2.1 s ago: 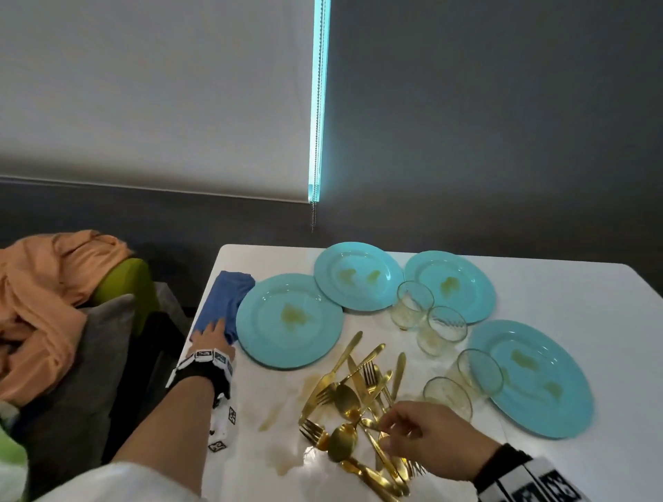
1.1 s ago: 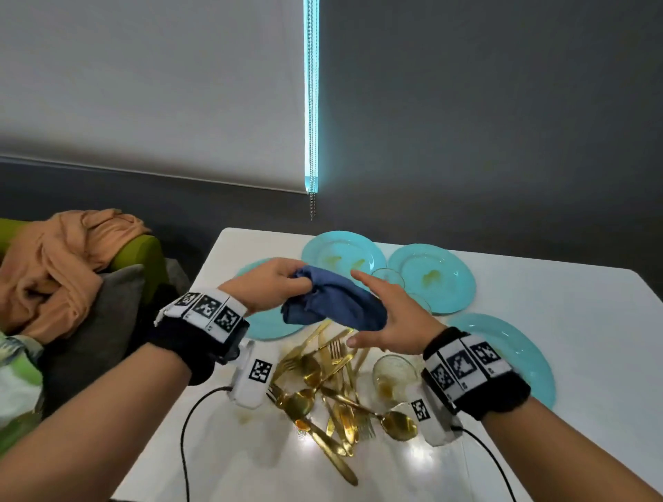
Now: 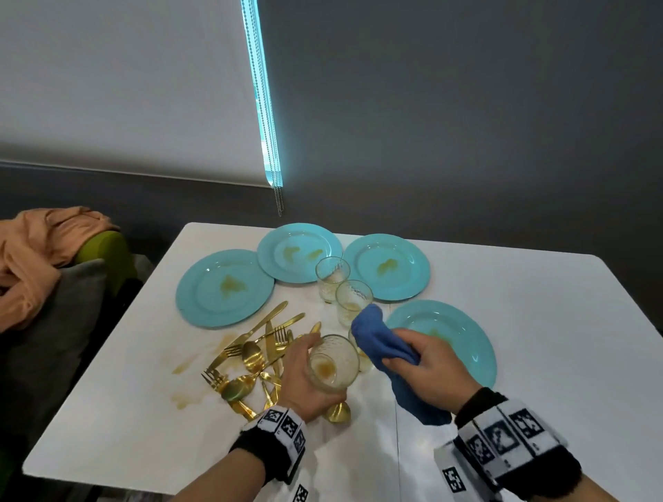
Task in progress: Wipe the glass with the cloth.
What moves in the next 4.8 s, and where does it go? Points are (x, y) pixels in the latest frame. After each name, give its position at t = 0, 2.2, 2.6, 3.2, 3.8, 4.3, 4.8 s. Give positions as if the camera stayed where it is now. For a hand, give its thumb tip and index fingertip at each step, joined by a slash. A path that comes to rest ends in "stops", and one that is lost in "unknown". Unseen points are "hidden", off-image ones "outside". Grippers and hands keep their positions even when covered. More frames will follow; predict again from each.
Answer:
blue cloth: (394, 357) (245, 377) (225, 375) (204, 340) (260, 340) (356, 340) (405, 337)
clear drinking glass: (331, 363) (262, 343) (256, 349) (187, 350) (146, 322) (145, 313) (145, 313)
clear drinking glass: (362, 357) (362, 357) (362, 357) (362, 357) (362, 357) (362, 357) (367, 342)
left hand: (346, 390)/(320, 339) (241, 374)/(273, 319) (245, 373)/(256, 340) (192, 385)/(195, 322) (168, 339)/(142, 313) (192, 327)/(173, 308) (377, 373)/(358, 322)
right hand: (387, 355)/(385, 358) (236, 366)/(234, 357) (227, 372)/(219, 344) (228, 354)/(208, 327) (285, 344)/(277, 344) (361, 333)/(362, 333) (406, 340)/(404, 331)

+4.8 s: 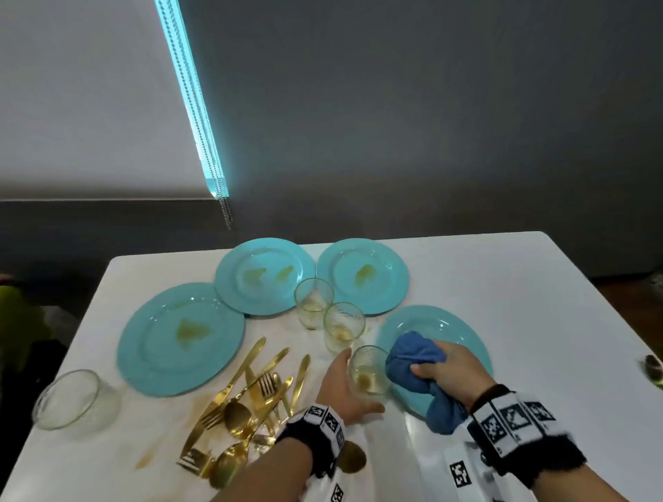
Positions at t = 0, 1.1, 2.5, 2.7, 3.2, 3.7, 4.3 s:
blue cloth: (423, 373) (330, 439) (298, 410) (262, 476) (263, 402) (247, 426) (331, 400)
clear drinking glass: (369, 373) (331, 423) (214, 405) (219, 393) (101, 449) (49, 467) (42, 474)
left hand: (386, 405)/(350, 347) (332, 457)/(346, 386) (252, 440)/(225, 373) (255, 434)/(233, 361) (145, 476)/(111, 417) (101, 477)/(46, 450) (242, 400)/(220, 365)
right hand: (417, 370)/(415, 362) (320, 424)/(317, 411) (286, 406)/(275, 370) (230, 451)/(225, 409) (266, 406)/(254, 392) (252, 427)/(242, 421) (327, 394)/(326, 400)

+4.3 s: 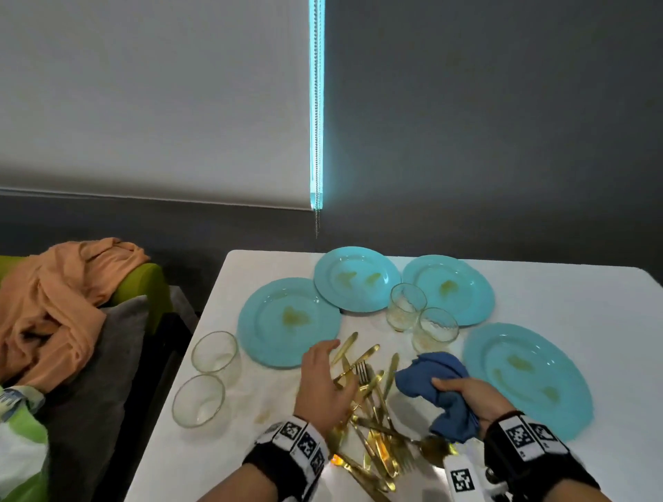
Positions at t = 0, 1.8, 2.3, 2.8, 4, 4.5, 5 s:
blue cloth: (437, 388) (439, 421) (417, 427) (396, 433) (383, 432) (364, 417) (366, 416)
clear drinking glass: (435, 331) (446, 403) (409, 411) (405, 411) (349, 359) (296, 384) (202, 475)
left hand: (362, 373)/(340, 341) (440, 441)/(460, 382) (391, 452)/(424, 392) (391, 452)/(415, 395) (383, 394)/(348, 338) (329, 418)/(295, 362) (239, 497)/(195, 448)
right hand: (432, 383)/(432, 387) (436, 419)/(419, 417) unknown

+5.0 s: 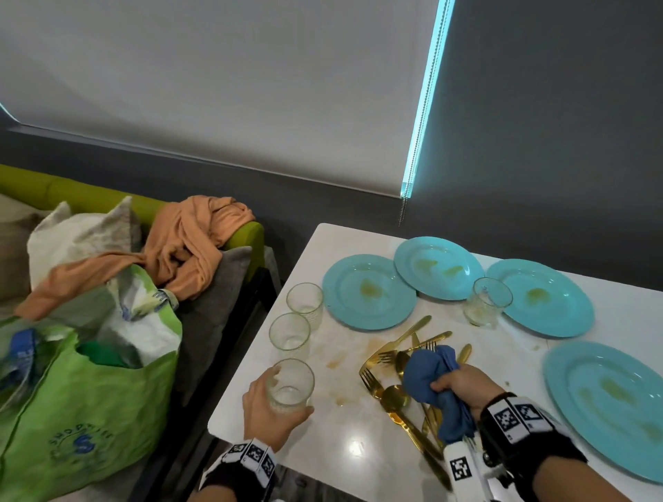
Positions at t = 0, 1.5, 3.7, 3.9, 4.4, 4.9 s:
blue cloth: (435, 385) (612, 350) hidden (465, 389) (483, 367) (442, 380)
clear drinking glass: (289, 386) hidden (276, 375) stops
clear drinking glass: (487, 301) (488, 300) (456, 372) (448, 371) (442, 336) (385, 316)
left hand: (316, 412)/(283, 368) (513, 322)/(464, 286) (461, 399)/(481, 358) (456, 412)/(464, 361) (463, 371)/(439, 313) (417, 336)/(381, 299)
right hand: (436, 389)/(430, 377) (597, 355)/(593, 340) unknown

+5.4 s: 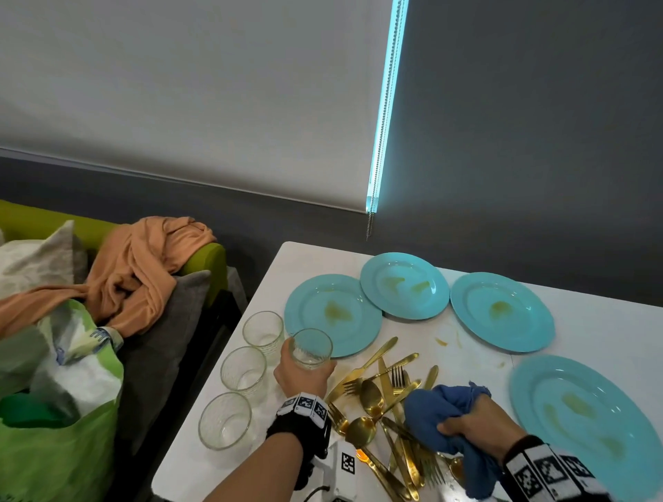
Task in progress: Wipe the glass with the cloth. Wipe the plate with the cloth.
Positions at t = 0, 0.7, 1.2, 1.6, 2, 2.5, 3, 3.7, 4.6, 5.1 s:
blue cloth: (449, 424) (479, 428) (559, 429) (644, 430) outside outside (617, 395) (511, 414) (557, 377) (631, 364)
clear drinking glass: (310, 351) (297, 354) stops
large turquoise plate: (585, 422) (585, 422) (585, 422) (585, 422) (577, 424) (586, 416) (580, 402) (504, 361) (514, 359) (597, 365)
left hand: (334, 361)/(296, 338) (343, 360)/(299, 381) (573, 402)/(539, 395) (599, 398)/(605, 398) (532, 408)/(499, 397) (560, 395)/(545, 399) (520, 348)/(512, 345) (445, 311)/(448, 308) (450, 303)/(465, 305) (530, 303)/(524, 304)
right hand: (433, 430)/(439, 406) (481, 420)/(460, 397) (574, 461)/(565, 447) outside/(637, 425) outside outside (626, 417)/(608, 385) (531, 437)/(505, 414) (562, 388)/(543, 359) (628, 395)/(609, 365)

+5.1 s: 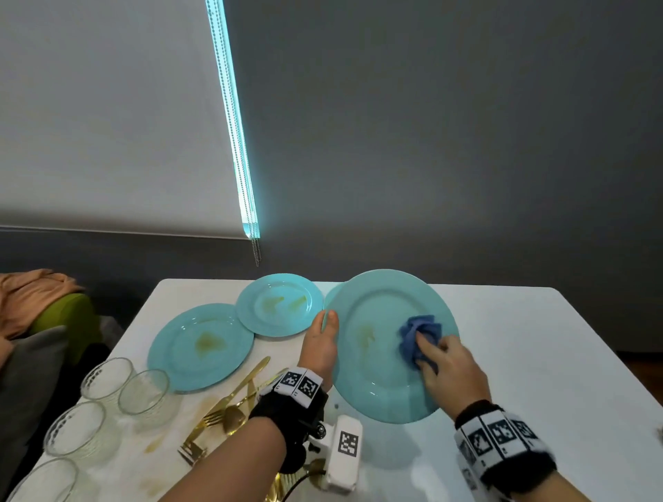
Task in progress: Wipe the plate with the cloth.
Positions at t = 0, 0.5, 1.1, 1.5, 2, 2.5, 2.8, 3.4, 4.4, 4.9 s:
blue cloth: (420, 340) (395, 387) (441, 354) (444, 340) (433, 344) (439, 390) (415, 367) (447, 414) (400, 392) (462, 404)
large turquoise plate: (393, 346) (406, 347) (404, 362) (412, 369) (421, 372) (420, 360) (443, 365) (432, 369) (436, 386) (412, 426)
left hand: (335, 303)/(341, 305) (352, 307)/(354, 308) (358, 308)/(358, 311) (360, 317)/(370, 317) (376, 314)/(385, 312) (374, 309)/(385, 309) (396, 310)/(409, 315) (392, 312)/(407, 318) (385, 334)/(396, 344) (370, 373)/(370, 383)
right hand: (419, 366)/(407, 344) (408, 409)/(385, 389) (449, 362)/(428, 352) (451, 348)/(436, 329) (434, 363)/(418, 345) (443, 387)/(421, 384) (426, 385)/(409, 381) (455, 414)/(432, 405) (412, 422)/(390, 409) (472, 412)/(449, 395)

